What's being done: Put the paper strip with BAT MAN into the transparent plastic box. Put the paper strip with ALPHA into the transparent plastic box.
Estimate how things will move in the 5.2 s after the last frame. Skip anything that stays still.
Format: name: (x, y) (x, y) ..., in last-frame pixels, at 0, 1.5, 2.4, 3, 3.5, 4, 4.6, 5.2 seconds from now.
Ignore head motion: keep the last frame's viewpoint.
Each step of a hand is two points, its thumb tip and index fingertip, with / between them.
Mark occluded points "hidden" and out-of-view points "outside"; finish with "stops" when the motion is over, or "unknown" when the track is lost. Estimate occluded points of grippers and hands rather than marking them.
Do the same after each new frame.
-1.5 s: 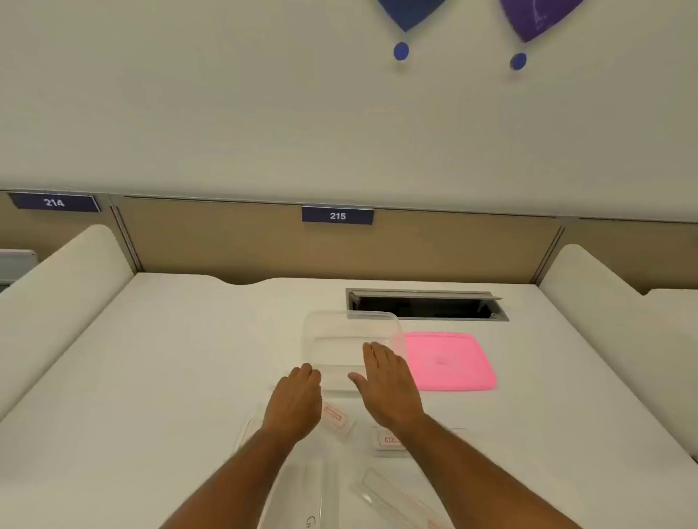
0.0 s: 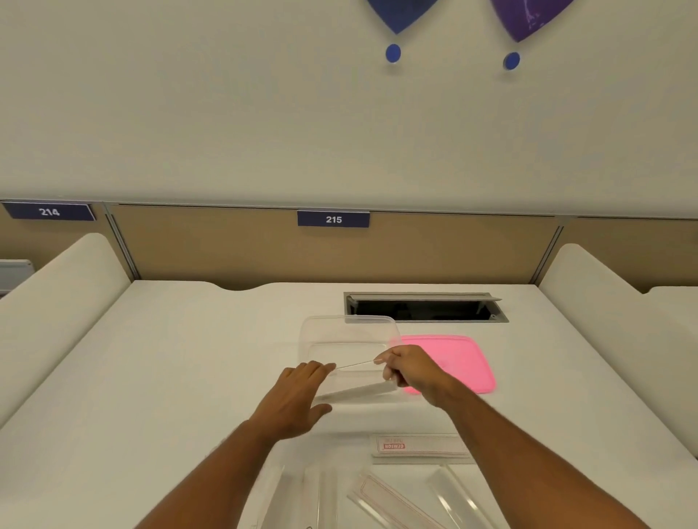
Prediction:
BAT MAN paper strip in clear holder: (354, 381) (356, 344) (352, 368) (350, 375) stops
left hand: (332, 407)/(334, 364) (326, 341)/(333, 326) (319, 358)/(322, 356) (319, 368)/(322, 365) (326, 371)/(335, 354) (350, 354)/(354, 342) (366, 400)/(375, 396) (388, 451)/(395, 428)
right hand: (393, 361)/(377, 367) (381, 339)/(385, 335) (380, 359)/(382, 357) (385, 364)/(386, 363) (375, 370)/(378, 360) (375, 351)/(373, 348) (387, 370)/(387, 372) (399, 439)/(397, 427)

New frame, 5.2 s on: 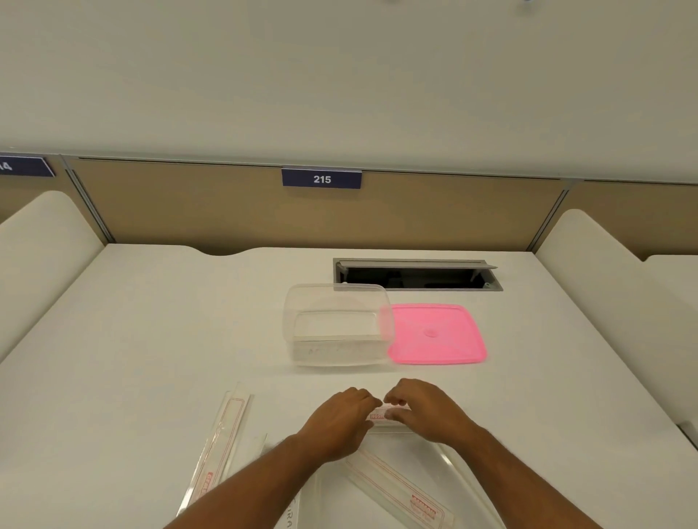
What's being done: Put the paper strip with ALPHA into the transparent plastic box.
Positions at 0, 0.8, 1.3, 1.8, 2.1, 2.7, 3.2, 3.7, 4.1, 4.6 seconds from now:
ALPHA paper strip in clear holder: (388, 418) (399, 416) (401, 412) (386, 383) (366, 339) (347, 301) (340, 301) (337, 310) (338, 318) (338, 322)
left hand: (374, 422)/(381, 400) (368, 413)/(372, 389) (371, 427)/(371, 371) (354, 394)/(355, 355) (340, 353)/(338, 318) (322, 315)/(319, 283) (306, 300)/(314, 282) (301, 307)/(307, 304) (296, 313)/(306, 313) (298, 316)/(307, 314)
right hand: (385, 411)/(384, 398) (414, 407)/(409, 409) (414, 390)/(400, 400) (380, 348)/(389, 370) (375, 355)/(378, 328) (371, 314)/(370, 287) (367, 302)/(367, 291) (370, 302)/(363, 303) (374, 308)/(364, 310) (369, 314)/(360, 313)

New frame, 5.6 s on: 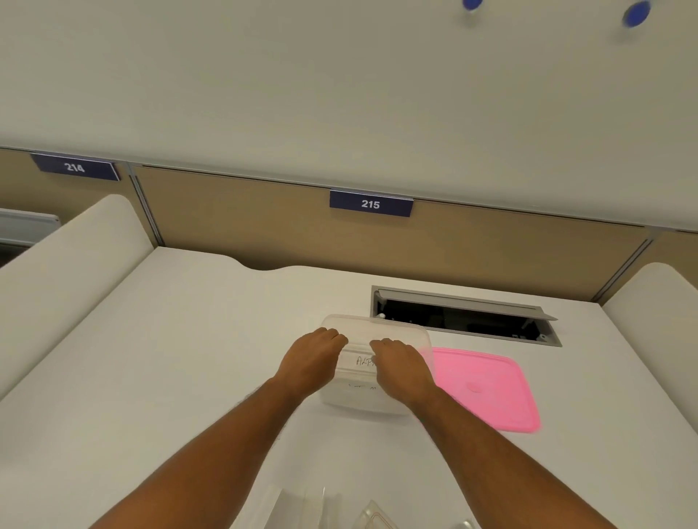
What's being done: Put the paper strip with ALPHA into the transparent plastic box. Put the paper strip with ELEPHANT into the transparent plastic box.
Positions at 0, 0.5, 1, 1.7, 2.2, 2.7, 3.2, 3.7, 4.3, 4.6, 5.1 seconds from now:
ELEPHANT paper strip in clear holder: (232, 502) (232, 502) (232, 502) (216, 523) (240, 504) (283, 470) (362, 390) (376, 367) (383, 344) (382, 336) (377, 340)
left hand: (326, 349)/(338, 345) (281, 379)/(290, 372) (260, 438)/(256, 410) (261, 430)/(263, 419) (286, 424)/(289, 404) (323, 403)/(325, 374) (339, 406)/(340, 342) (338, 375)/(347, 330) (353, 352)/(357, 317) (355, 348)/(351, 313) (348, 348)/(346, 324)
right hand: (378, 354)/(374, 352) (332, 369)/(326, 362) (289, 409)/(287, 405) (296, 432)/(293, 422) (300, 454)/(281, 399) (333, 426)/(318, 385) (391, 367)/(387, 334) (408, 353)/(406, 338) (413, 350)/(406, 326) (412, 346)/(404, 328) (405, 350)/(402, 336)

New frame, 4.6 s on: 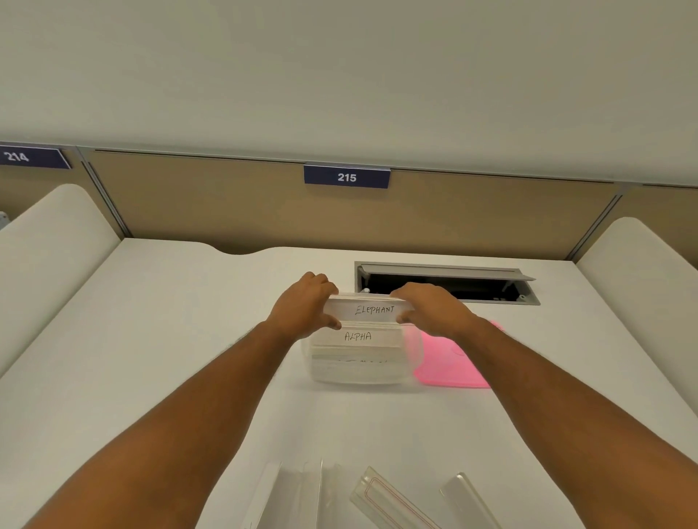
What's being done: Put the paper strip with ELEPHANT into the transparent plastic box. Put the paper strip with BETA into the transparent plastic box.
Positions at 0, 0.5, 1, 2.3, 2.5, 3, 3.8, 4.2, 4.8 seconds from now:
ELEPHANT paper strip in clear holder: (369, 310) (364, 315) (363, 323) (362, 333) stops
BETA paper strip in clear holder: (261, 498) (261, 498) (261, 498) (261, 498) (261, 498) (261, 498) (261, 498) (261, 498) (257, 522)
left hand: (342, 323)/(335, 289) (335, 324)/(331, 300) (328, 329)/(325, 314) (324, 325)/(329, 323) (323, 325)/(329, 324) (319, 340)/(315, 337) (287, 440)/(280, 415) (285, 474)/(279, 454) (286, 473)/(279, 436)
right hand: (399, 316)/(390, 298) (393, 321)/(389, 307) (398, 320)/(393, 318) (391, 326)/(386, 325) (386, 325)/(383, 324) (363, 339)/(362, 332) (296, 422)/(296, 414) (273, 451)/(281, 452) (272, 464)/(270, 451)

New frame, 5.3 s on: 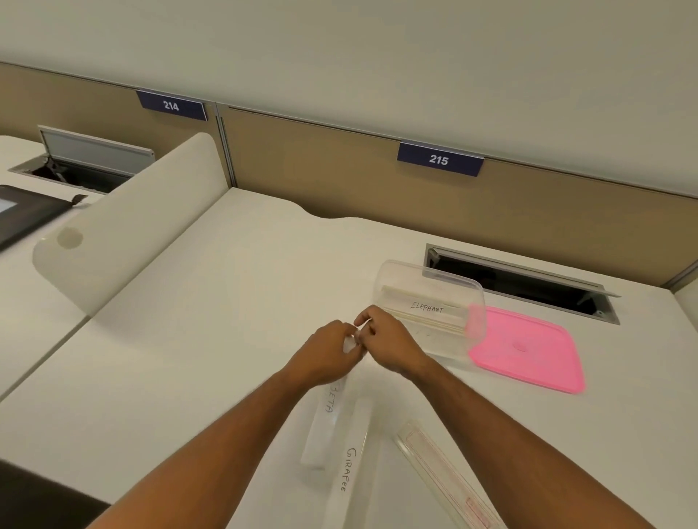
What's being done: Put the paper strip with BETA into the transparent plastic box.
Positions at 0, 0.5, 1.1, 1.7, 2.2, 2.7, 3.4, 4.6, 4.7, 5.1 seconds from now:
BETA paper strip in clear holder: (330, 400) (372, 361) (404, 334) (428, 330) (430, 309) (423, 312) (417, 330) stops
left hand: (365, 342)/(359, 332) (375, 297)/(366, 302) (385, 284)/(363, 289) (413, 333)/(418, 295) (419, 308)/(423, 277) (398, 293)/(410, 281) (395, 313)/(401, 298) (402, 312)/(403, 300) (404, 309)/(405, 299) (406, 312)/(408, 303)
right hand: (362, 332)/(355, 327) (380, 312)/(385, 308) (418, 345)/(418, 311) (450, 331)/(441, 310) (475, 316)/(464, 297) (464, 311)/(456, 292) (458, 320)/(452, 315) (455, 325)/(452, 320) (452, 323)/(450, 319) (438, 314)/(436, 309)

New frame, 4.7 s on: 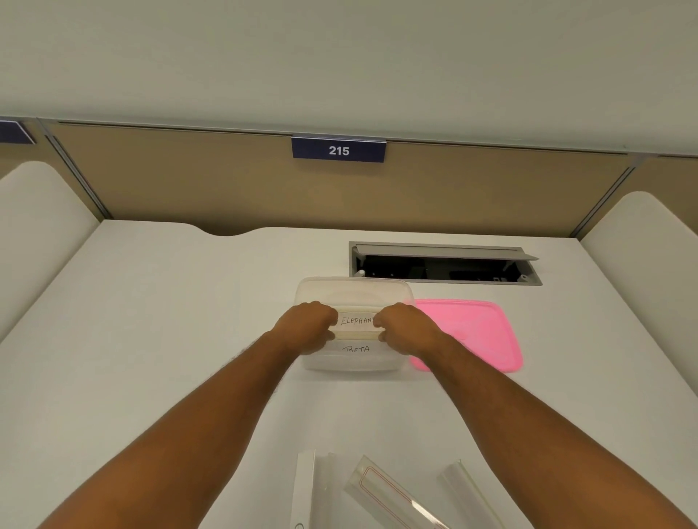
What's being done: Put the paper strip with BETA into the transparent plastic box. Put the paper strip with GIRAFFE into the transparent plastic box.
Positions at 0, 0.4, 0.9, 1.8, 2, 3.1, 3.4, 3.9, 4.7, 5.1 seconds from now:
GIRAFFE paper strip in clear holder: (304, 495) (304, 495) (304, 495) (304, 495) (311, 515) (325, 415) (340, 395) (371, 349) (360, 306) (360, 294)
left hand: (332, 332)/(332, 319) (332, 342)/(333, 328) (314, 384)/(322, 362) (313, 439)/(322, 440) (312, 440)/(325, 442) (292, 355)/(306, 371) (289, 347)/(306, 355) (318, 345)/(307, 320) (336, 329)/(337, 292) (331, 313)/(332, 278)
right hand: (387, 334)/(384, 328) (368, 333)/(366, 326) (343, 365)/(343, 358) (325, 423)/(326, 423) (329, 421)/(330, 423) (315, 451)/(329, 409) (335, 420)/(338, 398) (369, 359)/(374, 369) (375, 320)/(374, 295) (386, 312)/(382, 289)

